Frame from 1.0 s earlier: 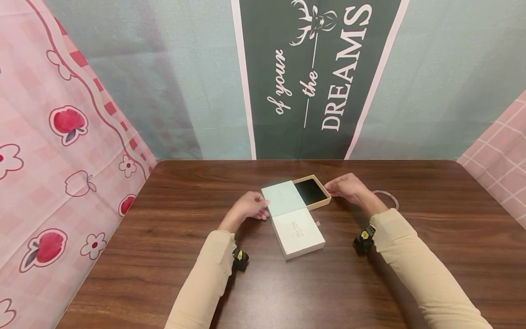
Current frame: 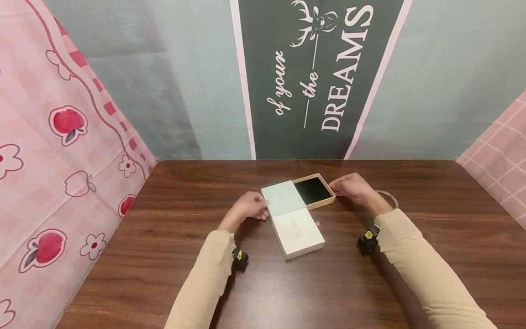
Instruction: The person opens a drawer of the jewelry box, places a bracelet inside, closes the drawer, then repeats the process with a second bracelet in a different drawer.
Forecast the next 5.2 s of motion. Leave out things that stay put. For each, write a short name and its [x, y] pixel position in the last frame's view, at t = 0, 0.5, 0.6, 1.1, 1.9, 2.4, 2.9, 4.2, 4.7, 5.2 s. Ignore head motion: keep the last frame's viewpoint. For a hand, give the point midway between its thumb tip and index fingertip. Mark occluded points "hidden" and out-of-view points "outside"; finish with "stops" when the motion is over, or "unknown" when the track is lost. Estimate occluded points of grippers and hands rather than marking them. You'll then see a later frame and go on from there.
right hand: [338, 187] [340, 187] [341, 186] [353, 184] [380, 181] [393, 182] [397, 188] [399, 199] stops

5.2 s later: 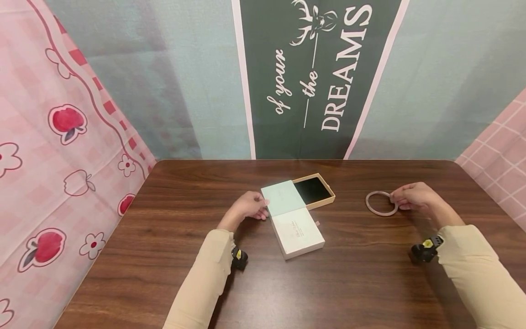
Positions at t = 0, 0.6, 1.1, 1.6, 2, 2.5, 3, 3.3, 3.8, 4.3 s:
pale pink bangle bracelet: [381, 203] [379, 202] [371, 194] [357, 187] [345, 183] [329, 184] [319, 185] [316, 187] stops
right hand: [397, 200] [396, 198] [389, 189] [376, 180] [362, 175] [345, 176] [336, 178] [334, 180] stops

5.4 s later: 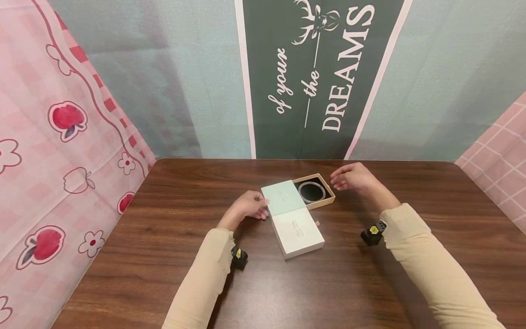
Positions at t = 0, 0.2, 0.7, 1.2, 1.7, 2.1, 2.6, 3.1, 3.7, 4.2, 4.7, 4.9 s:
gold-edged jewelry box drawer with black lining: [314, 191] [314, 191] [314, 191] [314, 191] [313, 191] [313, 192] [312, 192] [311, 192] [309, 193] [307, 193] stops
right hand: [341, 178] [343, 181] [340, 187] [338, 188] [338, 189] [338, 190] [336, 191] [334, 192] [331, 192] [328, 194] [324, 195] [322, 196]

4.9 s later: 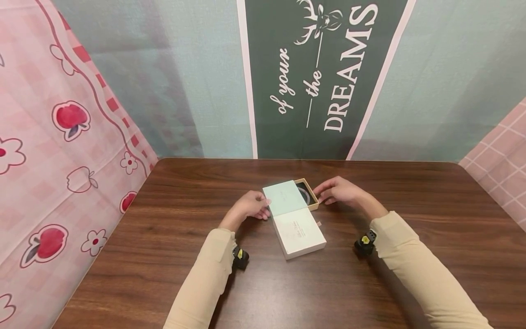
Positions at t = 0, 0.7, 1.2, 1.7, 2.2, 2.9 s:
right hand: [324, 196] [318, 198] [313, 199] [314, 201] [324, 199] unknown

